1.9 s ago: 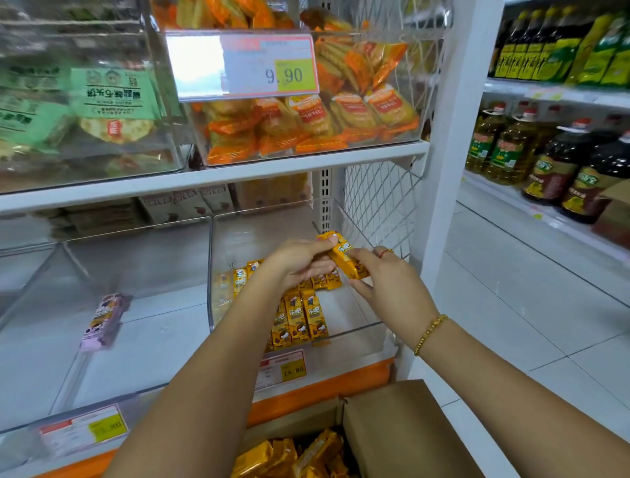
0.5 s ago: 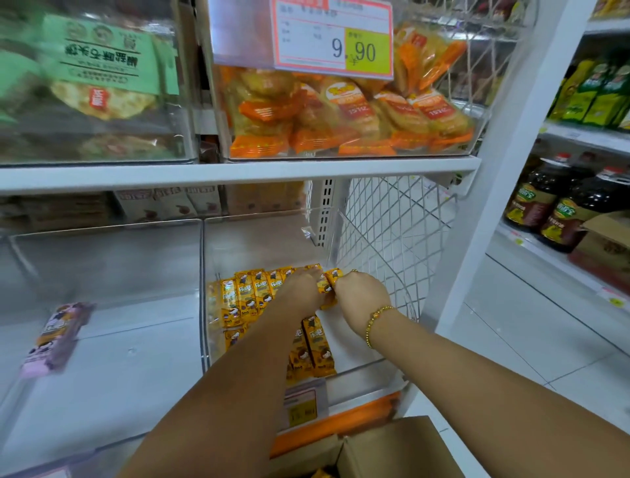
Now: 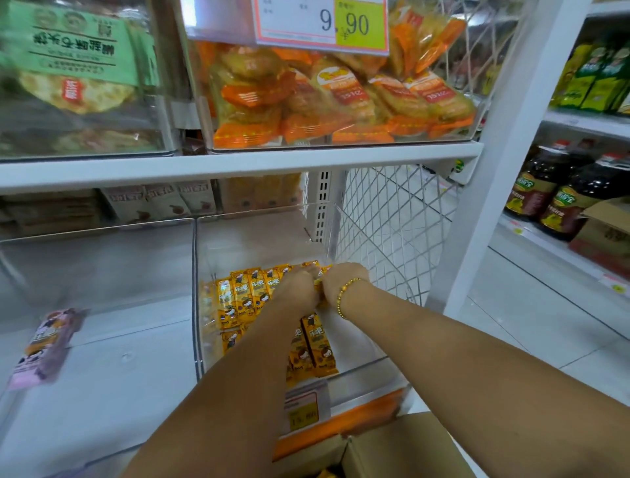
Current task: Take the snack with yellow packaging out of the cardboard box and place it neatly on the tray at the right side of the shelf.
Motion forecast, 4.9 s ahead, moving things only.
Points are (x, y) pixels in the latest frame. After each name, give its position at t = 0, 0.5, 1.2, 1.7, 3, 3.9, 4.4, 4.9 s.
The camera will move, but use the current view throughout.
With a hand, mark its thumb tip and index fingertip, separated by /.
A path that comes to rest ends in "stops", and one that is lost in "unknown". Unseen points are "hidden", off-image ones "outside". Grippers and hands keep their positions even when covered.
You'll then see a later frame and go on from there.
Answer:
bunch of yellow snack packs: hidden hidden hidden hidden outside (271, 421) (374, 327) (360, 339)
left hand: (319, 293)/(320, 271) (328, 302)/(320, 267) (340, 286)/(316, 258) (337, 304)/(329, 285) outside (293, 443)/(221, 408) (380, 328)/(362, 347) (365, 329)/(330, 331)
right hand: (331, 280)/(330, 277) (338, 275)/(345, 284) (379, 275)/(367, 230) (384, 288)/(379, 236) outside (381, 365)/(380, 352) (429, 344)/(415, 307) (430, 341)/(411, 301)

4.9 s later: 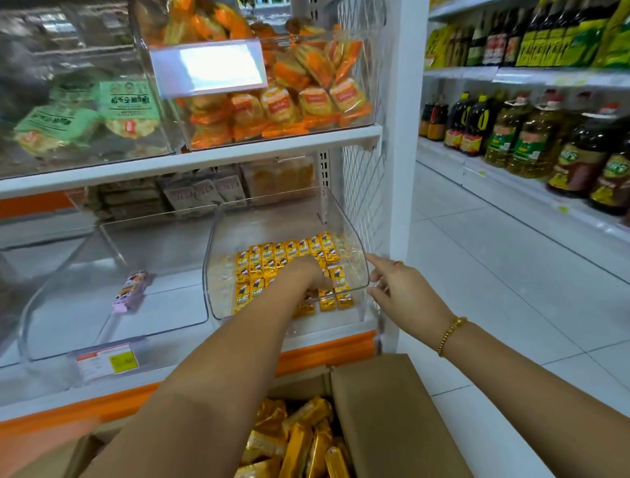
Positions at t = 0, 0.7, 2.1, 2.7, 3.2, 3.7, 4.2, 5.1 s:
yellow snack pack: hidden hidden outside (245, 472) (237, 435) (254, 386) (275, 325) (253, 259)
yellow snack pack: outside outside hidden (270, 409) (268, 356) (264, 358) (294, 305) (331, 236)
left hand: (339, 282)/(313, 286) (289, 465)/(277, 457) outside (241, 476)/(242, 451) (240, 444)/(240, 406) (236, 378)/(250, 360) (268, 301)/(273, 295) (265, 243)/(252, 235)
right hand: (369, 281)/(358, 253) (357, 458)/(350, 405) outside (286, 400)/(270, 403) (297, 358)/(286, 344) (311, 371)/(276, 376) (301, 330)/(297, 295) (331, 237)/(340, 231)

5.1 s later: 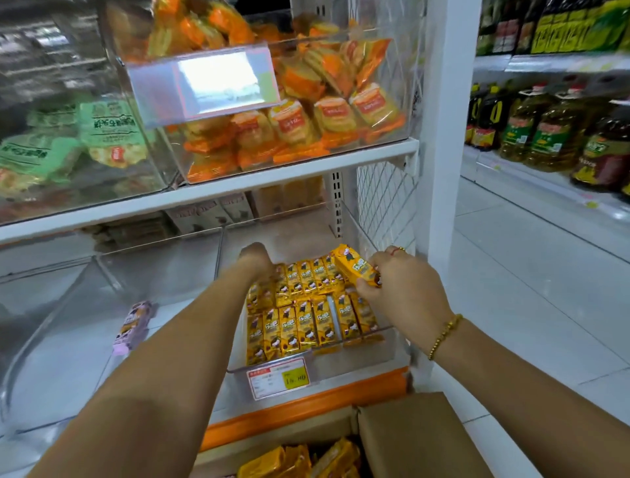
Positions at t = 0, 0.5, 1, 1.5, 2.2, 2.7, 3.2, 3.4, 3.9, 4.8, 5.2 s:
yellow snack pack: (264, 286) (264, 284) (264, 284) (264, 284) (264, 284) (264, 284) (264, 284) (261, 277) (248, 280) (246, 291) (246, 291)
yellow snack pack: (355, 266) (331, 300) (333, 310) (333, 319) (340, 322) (336, 318) stops
left hand: (276, 268)/(261, 258) (341, 338)/(335, 311) (336, 341)/(323, 304) (334, 341)/(318, 288) (334, 338)/(325, 293) (337, 336)/(328, 291) (323, 307)/(312, 288) (281, 296)/(279, 277) (276, 295)/(256, 273) outside outside
right hand: (356, 268)/(365, 258) (335, 296)/(331, 283) (329, 320)/(347, 317) (334, 319)/(344, 311) (329, 309)/(343, 302) (365, 334)/(353, 307) (347, 311)/(353, 305) (348, 285)/(346, 280) (374, 282)/(359, 259) outside outside

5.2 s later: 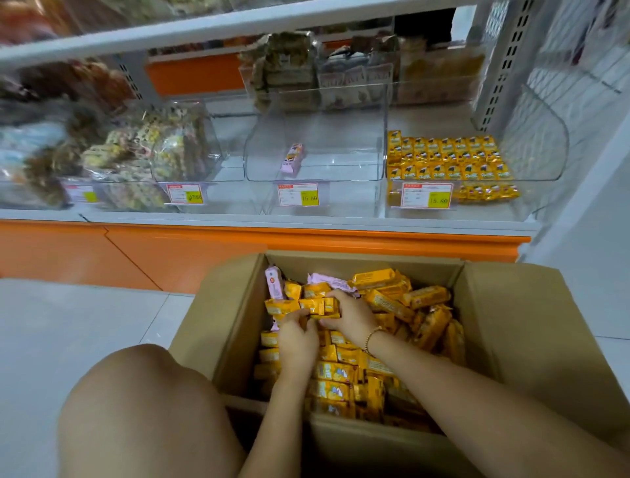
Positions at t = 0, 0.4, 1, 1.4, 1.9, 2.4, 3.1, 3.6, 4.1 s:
pair of yellow snack packs: (319, 307) (323, 304) (349, 242) (404, 149) (423, 140) (414, 143) stops
pair of yellow snack packs: hidden hidden hidden hidden hidden hidden (374, 278) (365, 282) (346, 273)
left hand: (309, 318)/(307, 309) (319, 317)/(329, 327) (343, 239)/(357, 237) (392, 165)/(402, 150) (393, 161)/(390, 141) (395, 167)/(388, 141) (339, 323)/(326, 305) (336, 315)/(327, 303) (337, 285)/(344, 290)
right hand: (318, 321)/(326, 295) (330, 311)/(329, 291) (359, 267)/(358, 228) (416, 182)/(432, 138) (424, 138)/(443, 138) (415, 144)/(421, 140) (395, 277)/(412, 281) (372, 276)/(386, 287) (347, 295)/(357, 257)

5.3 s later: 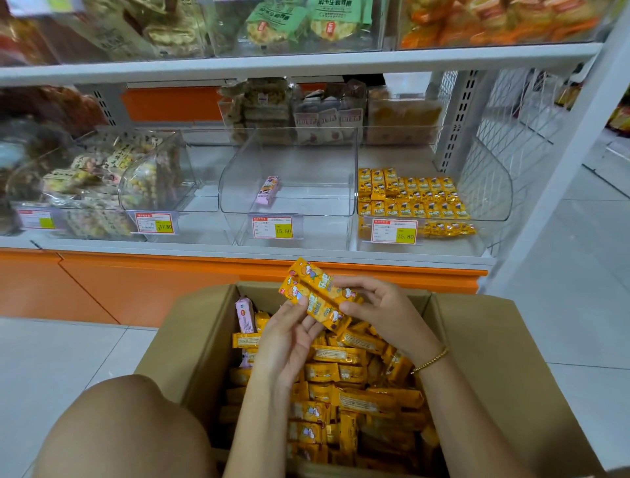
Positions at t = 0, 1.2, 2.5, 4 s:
pair of yellow snack packs: (317, 294) (408, 179) stops
left hand: (307, 298)/(316, 286) (364, 206)/(358, 189) (348, 220)/(347, 212) (315, 333)/(312, 346)
right hand: (338, 302)/(331, 281) (394, 180)/(416, 181) (374, 219)/(391, 232) (336, 332)/(332, 306)

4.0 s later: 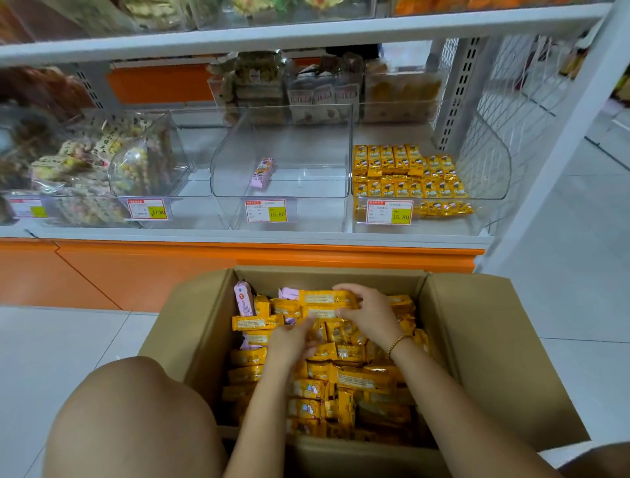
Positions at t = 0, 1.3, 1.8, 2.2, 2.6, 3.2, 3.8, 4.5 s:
pair of yellow snack packs: (327, 304) (444, 126) (433, 153) (432, 148) (437, 157) stops
pair of yellow snack packs: hidden hidden hidden hidden hidden (316, 351) (312, 350) (296, 293)
left hand: (312, 314)/(310, 327) (360, 175)/(357, 160) (354, 183)/(355, 161) (356, 184)/(352, 162) (326, 261)/(324, 251) (293, 353)/(290, 345) (293, 343)/(292, 342) (284, 287)/(298, 290)
right hand: (334, 313)/(330, 287) (439, 137)/(465, 128) (433, 160)/(447, 150) (433, 146)/(432, 151) (394, 222)/(399, 238) (317, 353)/(340, 354) (314, 347)/(339, 351) (311, 302)/(314, 288)

